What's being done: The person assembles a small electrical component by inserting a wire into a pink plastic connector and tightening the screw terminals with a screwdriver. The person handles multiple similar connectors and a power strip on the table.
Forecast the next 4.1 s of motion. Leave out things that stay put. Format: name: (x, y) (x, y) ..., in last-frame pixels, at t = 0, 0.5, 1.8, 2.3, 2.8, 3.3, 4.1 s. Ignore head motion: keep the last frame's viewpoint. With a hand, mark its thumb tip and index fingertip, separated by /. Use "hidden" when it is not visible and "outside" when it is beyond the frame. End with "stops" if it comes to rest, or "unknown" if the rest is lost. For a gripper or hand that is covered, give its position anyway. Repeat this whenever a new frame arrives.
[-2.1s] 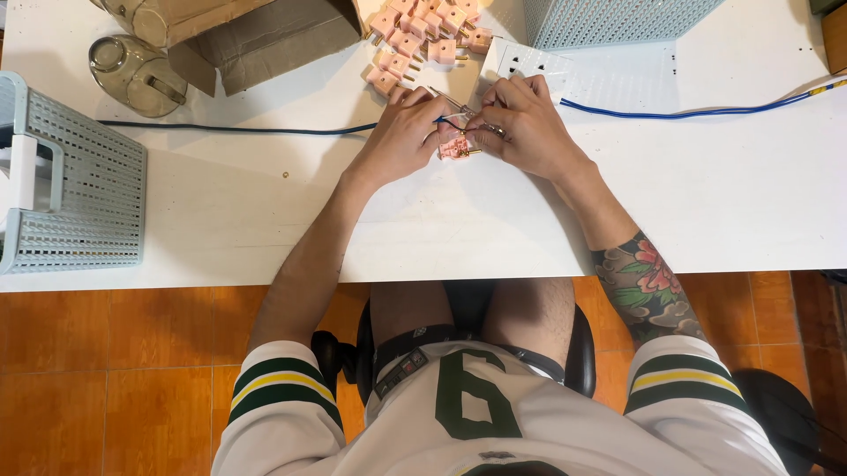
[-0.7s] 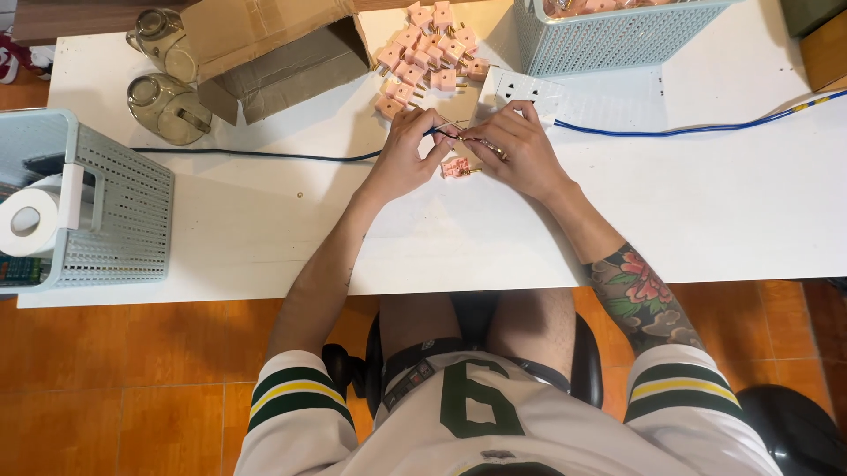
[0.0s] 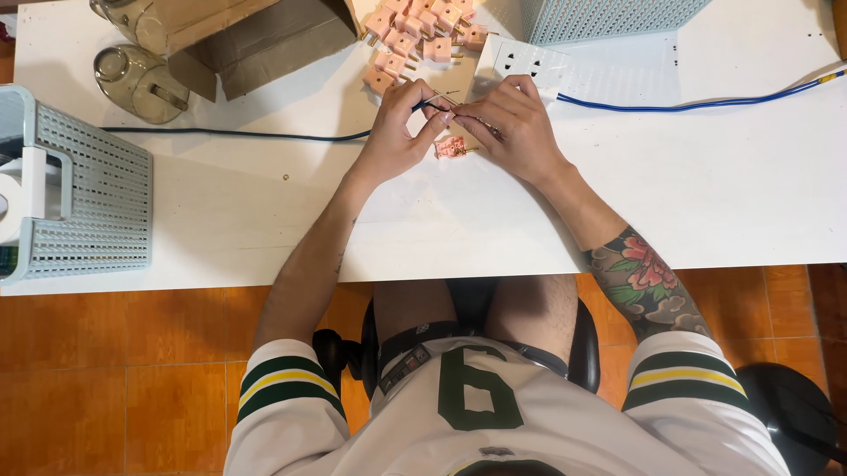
left hand: (448, 113)/(437, 117) (444, 108)/(440, 111) (435, 101)/(424, 120) (452, 107)/(432, 107) (448, 101)/(424, 105) (450, 108)/(429, 108) (445, 100)/(414, 104)
right hand: (455, 118)/(457, 114) (454, 116)/(453, 107) (467, 101)/(469, 98) (458, 106)/(456, 106) (458, 108)/(461, 85) (463, 103)/(454, 103) (455, 108)/(460, 105)

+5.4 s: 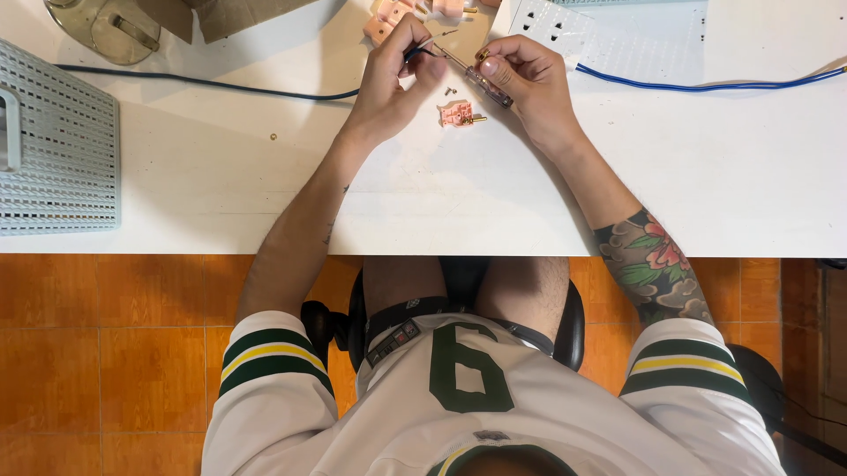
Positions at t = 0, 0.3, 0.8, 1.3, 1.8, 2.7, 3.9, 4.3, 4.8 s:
dark blue cable with stripped ends: (249, 90) (251, 91) (259, 90) (265, 90) (266, 90) (270, 89) (267, 90) (257, 85) (253, 86)
brass plug pin terminal: (480, 56) (483, 59) (476, 64) (475, 66) (475, 67) (471, 71) (467, 86) stops
open pink plug housing: (455, 114) (455, 114) (455, 114) (455, 114) (455, 114) (455, 114) (462, 101) stops
left hand: (444, 57)/(421, 65) (446, 53)/(423, 77) (454, 61)/(430, 83) (455, 67)/(432, 87) (453, 63)/(427, 84) (458, 72)/(431, 90) (455, 111)/(459, 83) (453, 102)/(460, 87) (447, 102)/(456, 91)
right hand: (484, 62)/(482, 60) (481, 65)/(485, 58) (477, 66)/(481, 66) (478, 69)/(480, 66) (477, 70)/(481, 65) (473, 75)/(477, 70) (474, 88)/(471, 83) stops

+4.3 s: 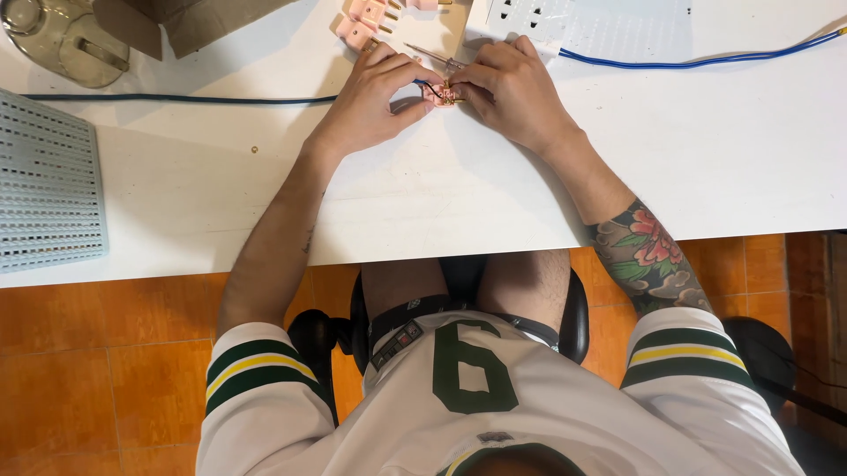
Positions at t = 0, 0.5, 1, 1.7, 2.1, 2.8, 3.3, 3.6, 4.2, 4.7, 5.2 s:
clear-handled screwdriver: (450, 63) (450, 63) (450, 63) (450, 63) (450, 63) (450, 63) (482, 25) (456, 48) (452, 51) (453, 49) (444, 54)
left hand: (435, 101)/(441, 84) (429, 101)/(437, 89) (430, 103)/(438, 89) (428, 102)/(436, 89) (426, 101)/(428, 84) (427, 101)/(433, 88) (426, 99)/(438, 84) (422, 98)/(442, 82) stops
right hand: (457, 84)/(453, 81) (456, 88)/(454, 83) (443, 83)/(448, 82) (444, 86)/(443, 80) (447, 79)/(446, 76) (474, 64)/(498, 70) (498, 30)/(515, 29) (485, 21)/(477, 41) (454, 44)/(467, 22) (451, 50)/(464, 11) (445, 55)/(440, 18)

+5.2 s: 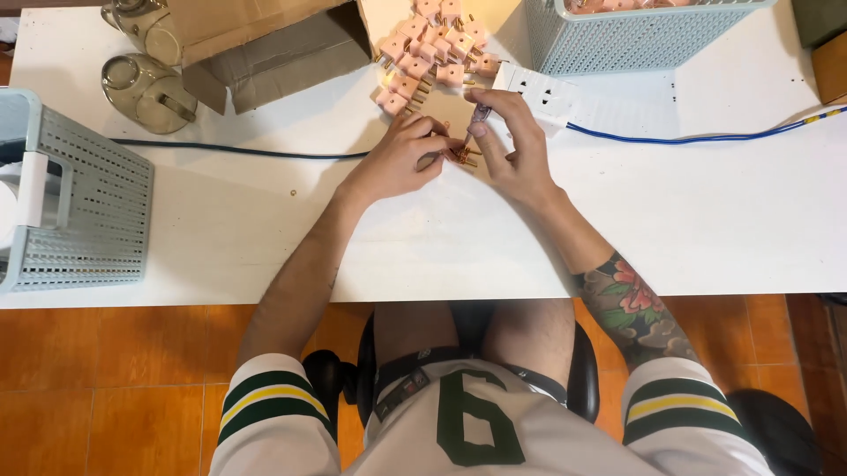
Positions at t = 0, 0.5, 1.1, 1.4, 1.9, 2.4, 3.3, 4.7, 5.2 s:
right hand: (475, 124)/(473, 96) (472, 129)/(466, 101) (475, 125)/(472, 95) (485, 119)/(475, 89) (473, 123)/(477, 89) (488, 119)/(476, 89) (492, 115)/(478, 87) (487, 121)/(479, 95) (480, 124)/(478, 108)

